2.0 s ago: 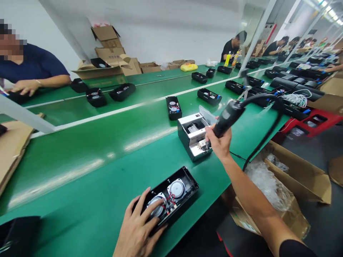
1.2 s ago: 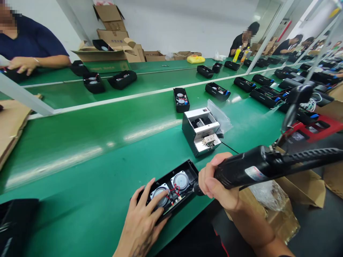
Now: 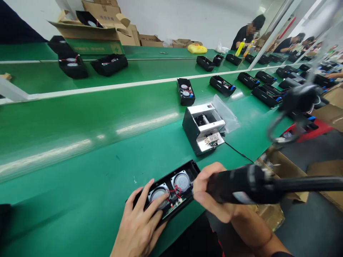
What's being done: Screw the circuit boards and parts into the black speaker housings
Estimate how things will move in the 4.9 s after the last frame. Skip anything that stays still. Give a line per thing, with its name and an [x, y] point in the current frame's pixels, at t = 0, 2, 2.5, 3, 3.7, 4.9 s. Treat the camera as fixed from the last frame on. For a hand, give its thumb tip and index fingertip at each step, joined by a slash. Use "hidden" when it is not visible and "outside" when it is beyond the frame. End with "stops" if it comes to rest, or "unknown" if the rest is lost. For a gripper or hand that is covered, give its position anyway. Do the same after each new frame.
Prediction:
black electric screwdriver: [236, 186] hidden hidden [274, 196] [240, 163] [261, 215]
black speaker housing: [169, 191] [175, 186] [178, 186] [170, 196] [162, 205] [162, 206]
left hand: [169, 214]/[165, 213] [175, 205]/[175, 207] [174, 205]/[180, 197] [167, 216]/[163, 219] [183, 207]/[180, 208] [184, 207]/[181, 208]

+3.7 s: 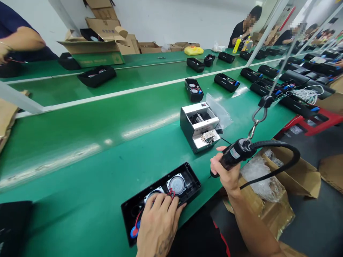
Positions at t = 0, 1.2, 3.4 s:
black electric screwdriver: [232, 157] [229, 198] [226, 141]
right hand: [211, 158]/[218, 150] [198, 200]/[205, 189] [213, 139]/[218, 133]

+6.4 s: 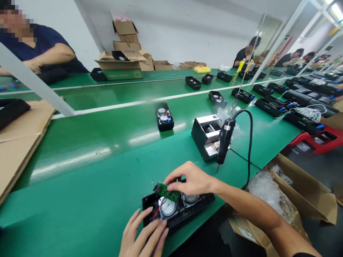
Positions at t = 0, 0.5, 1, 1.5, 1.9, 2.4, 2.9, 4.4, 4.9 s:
black electric screwdriver: [225, 141] [225, 141] [225, 141] [225, 141] [225, 141] [225, 141] [223, 140] [257, 174] [245, 181]
black speaker housing: [178, 205] [179, 202] [180, 202] [183, 187] [182, 188] [182, 187] [179, 203] [183, 193] [184, 193]
small green circuit board: [167, 192] [175, 218] [175, 220] hidden hidden hidden [188, 205] stops
left hand: [158, 229]/[165, 226] [168, 222]/[171, 213] [168, 225]/[174, 217] [169, 212]/[171, 208] [170, 210]/[164, 209] [171, 213]/[168, 209] [176, 228]/[167, 227] [183, 209]/[178, 213] [182, 208]/[179, 211]
right hand: [165, 189]/[162, 189] [181, 220]/[180, 223] [186, 230]/[180, 230] [180, 208]/[172, 207] [177, 207]/[171, 198] [175, 208]/[171, 202] [219, 146]/[221, 141] [216, 182]/[221, 159] [204, 189]/[208, 175]

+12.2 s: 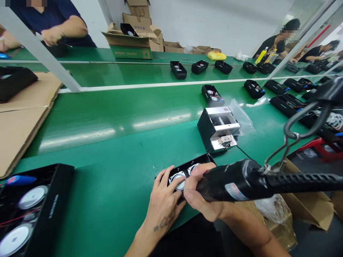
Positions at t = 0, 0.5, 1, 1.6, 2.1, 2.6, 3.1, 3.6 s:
black electric screwdriver: hidden hidden hidden [257, 165] [253, 162] [286, 167] [261, 188] [244, 193]
black speaker housing: [185, 176] [187, 176] [186, 176] [179, 188] [178, 185] [179, 186] [176, 188] [174, 189]
left hand: [182, 191]/[183, 193] [180, 190]/[187, 181] [179, 193]/[184, 190] [192, 195]/[188, 191] [187, 196]/[188, 191] [192, 194]/[190, 194] [192, 195]/[190, 199] [190, 196]/[189, 203]

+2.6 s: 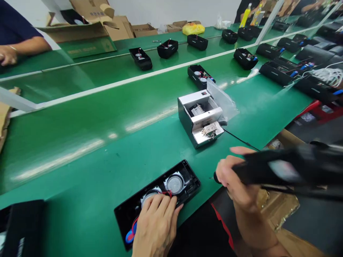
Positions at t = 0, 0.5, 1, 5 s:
black electric screwdriver: [271, 169] hidden hidden [213, 125]
black speaker housing: [158, 201] [154, 204] [154, 204] [131, 100]
black speaker housing: [20, 230] [20, 230] [20, 230] [144, 197]
left hand: [178, 202]/[178, 200] [177, 203]/[177, 206] [177, 203]/[178, 209] [123, 243]/[120, 237]
right hand: [220, 168]/[231, 153] [181, 218]/[185, 205] [173, 220]/[175, 210] [172, 164]/[151, 169]

